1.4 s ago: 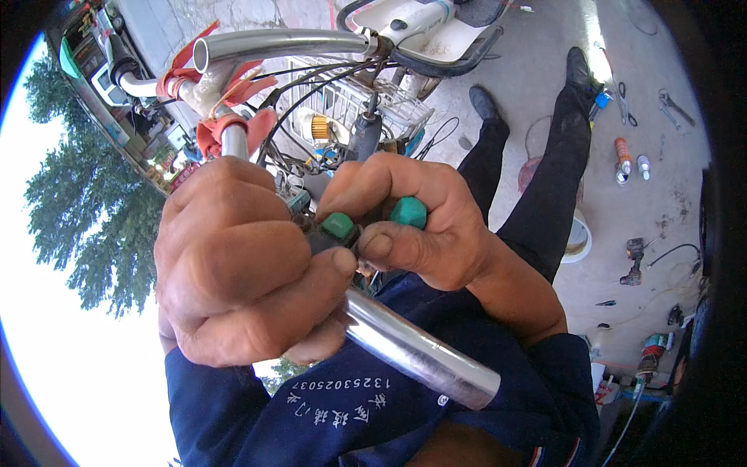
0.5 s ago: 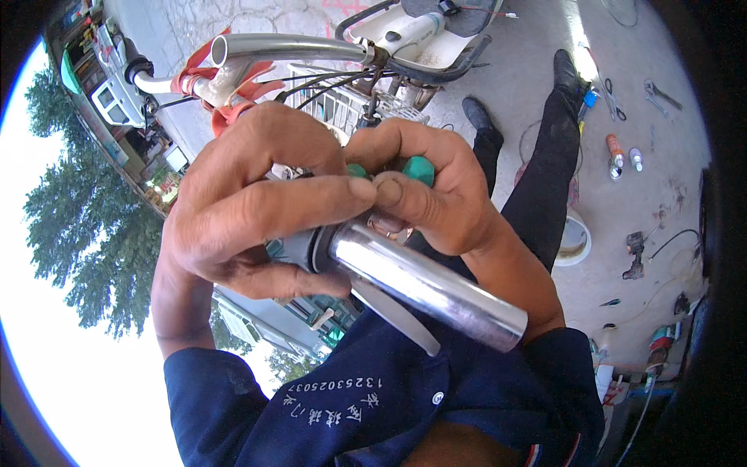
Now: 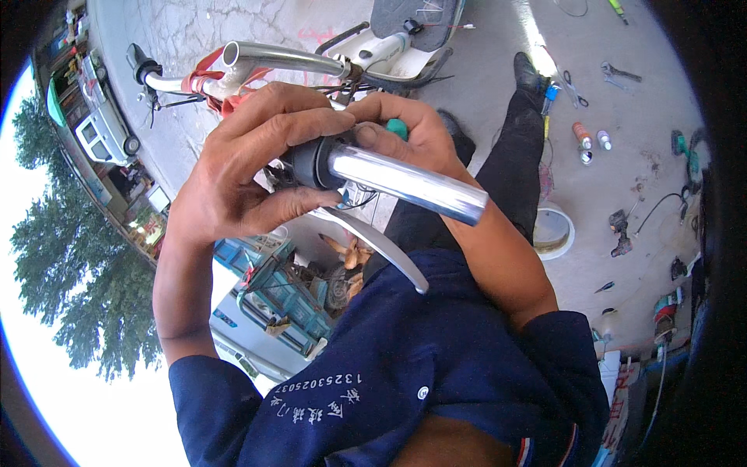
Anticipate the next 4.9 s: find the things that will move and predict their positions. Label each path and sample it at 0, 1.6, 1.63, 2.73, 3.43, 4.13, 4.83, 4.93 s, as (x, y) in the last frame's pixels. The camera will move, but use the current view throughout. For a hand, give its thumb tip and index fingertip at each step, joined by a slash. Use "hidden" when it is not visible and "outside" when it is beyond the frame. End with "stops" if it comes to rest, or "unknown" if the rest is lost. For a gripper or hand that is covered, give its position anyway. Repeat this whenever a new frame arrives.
green-handled screwdriver: (396, 130) (385, 151) (387, 152) (506, 228) (500, 241) (499, 231) (501, 260) (510, 263)
left hand: (334, 214)/(335, 122) (335, 171)/(332, 119) (339, 175)/(333, 119) (362, 212)/(340, 147) (362, 206)/(341, 144) (361, 204)/(340, 143) (366, 222)/(342, 158) (367, 220)/(344, 155)
right hand: (358, 138)/(337, 130) (339, 178)/(326, 123) (341, 182)/(328, 120) (588, 259)/(567, 254) (578, 247)/(560, 270) (576, 273)/(559, 250) (516, 315)/(541, 250) (523, 315)/(548, 247)

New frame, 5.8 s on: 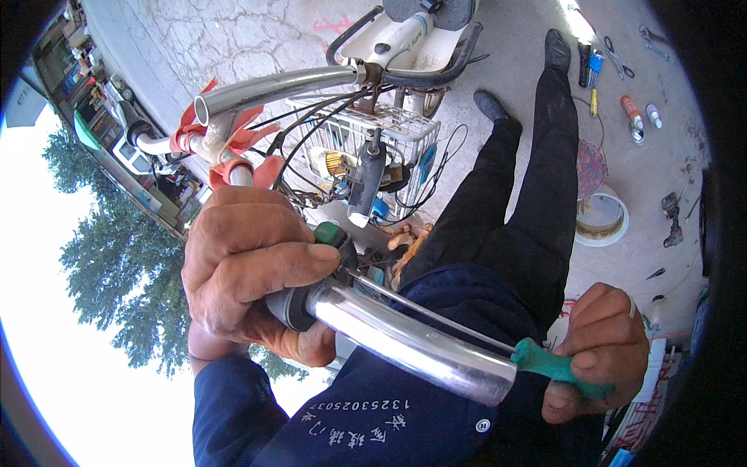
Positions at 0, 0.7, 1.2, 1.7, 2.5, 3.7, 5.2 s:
green-handled screwdriver: (526, 355) (521, 350) (531, 330) (531, 323) (522, 319) (574, 354) (330, 441)
gray plastic ring cover plate: (310, 294) (310, 294) (310, 294) (310, 294) (327, 293) (405, 329) (384, 344)
left hand: (372, 330)/(334, 259) (361, 303)/(331, 245) (359, 301)/(328, 235) (346, 291)/(324, 248) (335, 288)/(339, 261) (397, 315)/(439, 288) (397, 336)/(394, 327)
right hand: (532, 408)/(568, 364) (530, 414)/(571, 362) (546, 385)/(592, 350) (546, 374)/(600, 345) (536, 359)/(584, 342) (571, 386)/(619, 374) (348, 461)/(333, 454)

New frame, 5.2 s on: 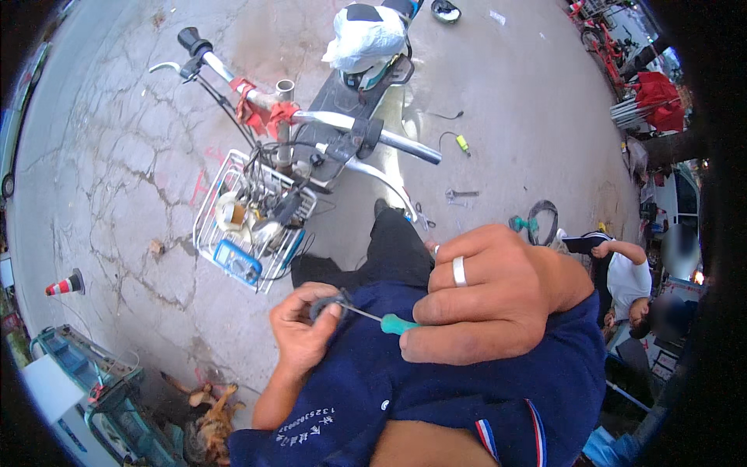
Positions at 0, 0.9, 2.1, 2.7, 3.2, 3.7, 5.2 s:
green-handled screwdriver: (391, 323) (464, 221) (374, 151) (372, 157) (371, 158) (376, 173) (407, 273)
gray plastic ring cover plate: (330, 308) (329, 260) (317, 253) (318, 252) (320, 251) (325, 243) (382, 285)
left hand: (337, 306)/(334, 293) (331, 258)/(329, 255) (319, 251)/(317, 248) (321, 249)/(319, 246) (321, 249)/(319, 246) (328, 242)/(322, 237) (389, 288)/(397, 297)
right hand: (434, 343)/(413, 334) (483, 213)/(476, 206) (377, 137)/(351, 125) (373, 138)/(353, 128) (372, 138)/(351, 129) (371, 158)/(358, 156) (385, 275)/(390, 272)

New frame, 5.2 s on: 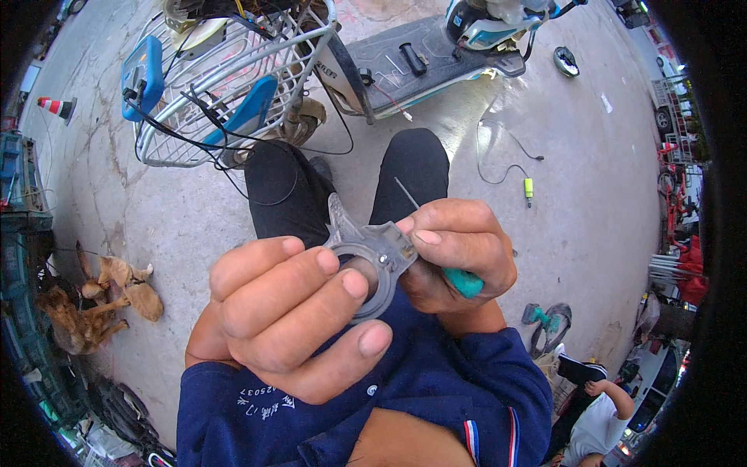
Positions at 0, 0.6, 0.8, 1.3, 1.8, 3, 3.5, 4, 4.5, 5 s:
green-handled screwdriver: (455, 273) (462, 258) (481, 250) (533, 231) (549, 156) outside outside (561, 5) (565, 10) outside
gray plastic ring cover plate: (365, 262) (377, 239) (403, 228) (479, 203) (510, 104) outside outside outside outside outside
left hand: (377, 287)/(398, 332) (386, 264)/(405, 307) (410, 243)/(454, 302) (461, 205)/(530, 178) (508, 116)/(522, 52) unknown
right hand: (384, 250)/(414, 238) (390, 236)/(428, 214) (406, 227)/(453, 203) (463, 207)/(515, 185) (506, 126)/(536, 113) outside outside outside outside outside

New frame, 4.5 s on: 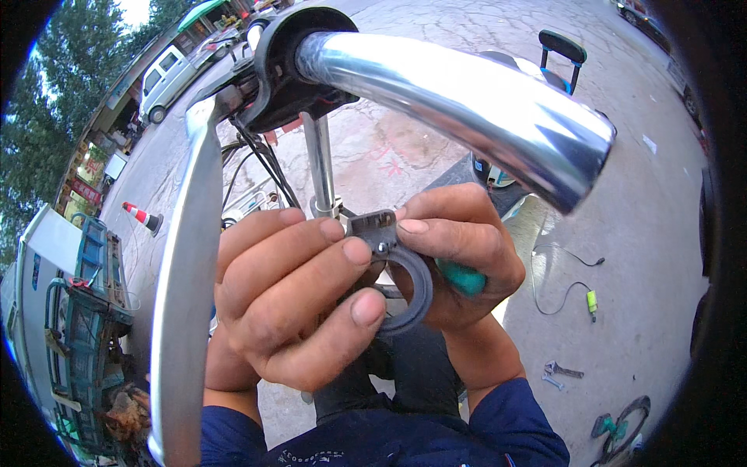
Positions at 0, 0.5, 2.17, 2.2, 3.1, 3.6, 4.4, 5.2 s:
green-handled screwdriver: (458, 274) (462, 231) (439, 176) (440, 174) (440, 174) (439, 177) (441, 172) hidden
gray plastic ring cover plate: (389, 269) (382, 217) (356, 163) (359, 162) (370, 167) (370, 173) (372, 171) hidden
left hand: (364, 279)/(389, 304) (363, 218)/(354, 229) (339, 189)/(291, 158) (339, 191)/(294, 154) (351, 210)/(319, 189) (333, 221)/(338, 185) (344, 206)/(346, 174) (312, 171)/(274, 168)
right hand: (384, 247)/(405, 229) (386, 200)/(407, 180) (360, 156)/(387, 119) (361, 159)/(388, 121) (373, 178)/(385, 127) (367, 178)/(380, 129) (367, 170)/(392, 112) (347, 155)/(372, 127)

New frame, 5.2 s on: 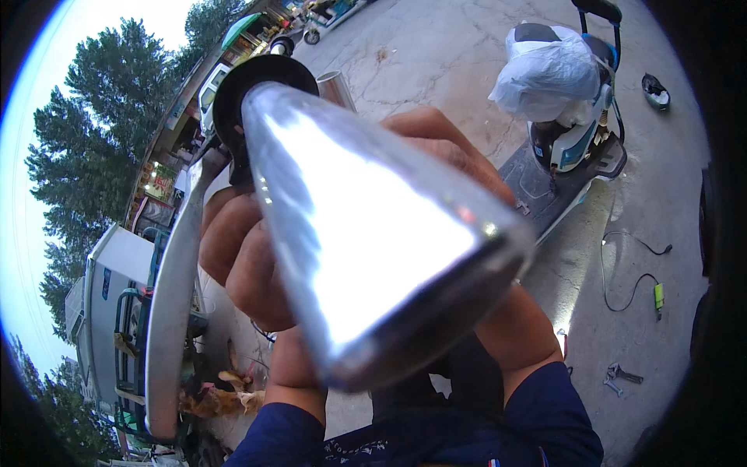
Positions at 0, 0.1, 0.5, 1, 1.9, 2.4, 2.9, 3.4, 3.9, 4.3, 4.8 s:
green-handled screwdriver: hidden hidden hidden hidden hidden (443, 219) (470, 303) (470, 302) (465, 308) (465, 309) (463, 339)
gray plastic ring cover plate: hidden hidden hidden hidden (336, 198) (369, 212) (406, 300) (388, 293) (378, 290) (384, 302) (375, 329)
left hand: (326, 199)/(283, 206) (341, 217)/(297, 205) (355, 218)/(302, 197) (349, 215)/(273, 204) (355, 178)/(286, 187) (368, 222)/(328, 234) (385, 289)/(378, 334) (386, 283)/(344, 320) (397, 277)/(322, 305) (385, 286)/(336, 320) (377, 322)/(323, 338)
right hand: (351, 184)/(362, 156) (354, 185)/(364, 156) (350, 184)/(363, 155) (347, 181)/(361, 150) (357, 170)/(362, 140) (364, 221)/(381, 172) (400, 276)/(414, 257) (396, 267)/(410, 252) (392, 267)/(402, 258) (395, 274)/(400, 266) (391, 301)/(397, 301)

